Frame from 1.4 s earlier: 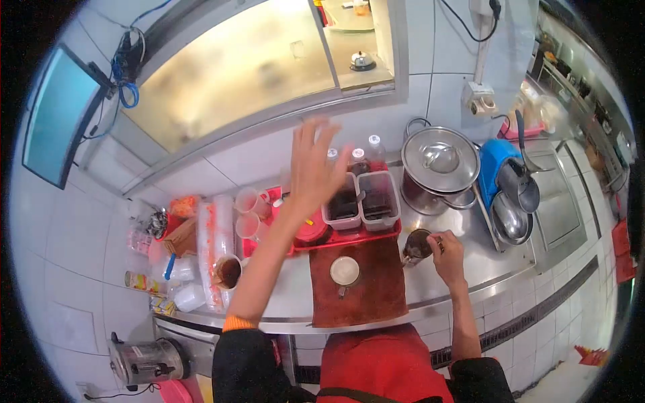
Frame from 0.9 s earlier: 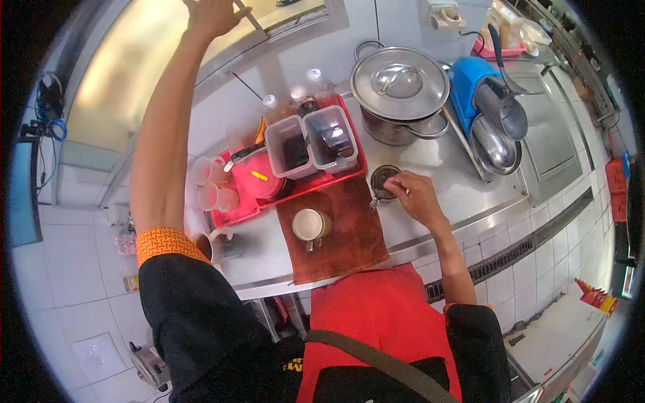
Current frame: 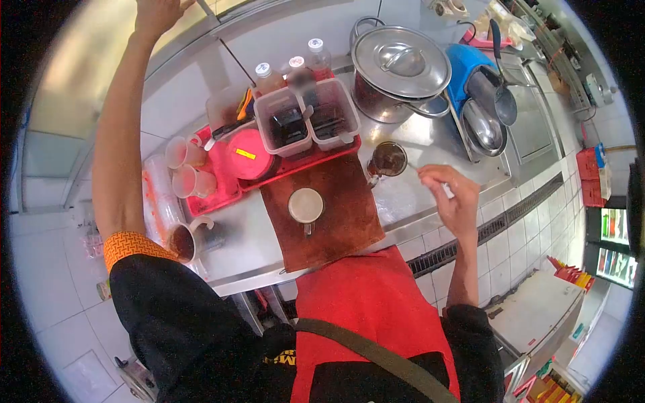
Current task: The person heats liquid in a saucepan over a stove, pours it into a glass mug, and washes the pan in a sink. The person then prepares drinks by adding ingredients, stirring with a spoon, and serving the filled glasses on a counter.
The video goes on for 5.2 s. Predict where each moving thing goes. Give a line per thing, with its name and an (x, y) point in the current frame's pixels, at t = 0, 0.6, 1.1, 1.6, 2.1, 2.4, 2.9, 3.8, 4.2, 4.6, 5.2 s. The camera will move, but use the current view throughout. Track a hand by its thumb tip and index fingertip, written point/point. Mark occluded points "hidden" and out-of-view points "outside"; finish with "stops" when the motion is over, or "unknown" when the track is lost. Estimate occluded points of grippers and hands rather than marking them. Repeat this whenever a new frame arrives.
glass mug of milky drink: (305, 206) (305, 206) (305, 206) (305, 206) (306, 205) (304, 206) (304, 211) (217, 106) (197, 2) outside outside
glass mug of amber tea: (387, 160) (387, 160) (387, 160) (387, 160) (387, 160) (387, 160) (387, 160) (389, 161) (401, 153) (424, 91) outside
long metal spoon: (415, 169) (422, 175) (417, 177) (371, 155) (285, 121) (405, 178) (305, 200) (217, 49) outside outside outside
left hand: (189, 3)/outside (212, 59)/(194, 36) (270, 235)/(264, 229) (318, 242)/(311, 232) (310, 224)/(313, 237) (301, 224)/(306, 233) (296, 225)/(301, 239) (176, 133)/(186, 162) (157, 5)/(155, 20) outside outside
right hand: (424, 182)/(426, 175) (452, 174)/(445, 172) (456, 180)/(455, 170) (241, 114)/(236, 109) (295, 115)/(291, 103) (438, 174)/(433, 163) (300, 205)/(297, 189) (382, 181)/(371, 183) (405, 173)/(390, 172) (457, 106)/(434, 125) outside

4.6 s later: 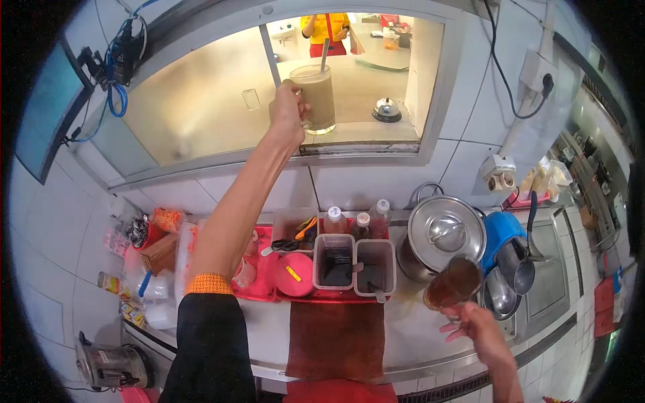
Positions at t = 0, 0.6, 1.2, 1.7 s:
glass mug of milky drink: (314, 99) (332, 90) (323, 81) (319, 76)
glass mug of amber tea: (453, 283) (397, 105) (356, 69) (351, 79)
long metal spoon: (324, 58) (340, 54) (327, 54) (322, 52)
left hand: (295, 85)/(299, 91) (319, 77)/(321, 83) (312, 70)/(321, 79) (313, 72)/(317, 81)
right hand: (472, 300)/(451, 308) (419, 94)/(421, 113) (361, 55)/(360, 68) (355, 66)/(354, 77)

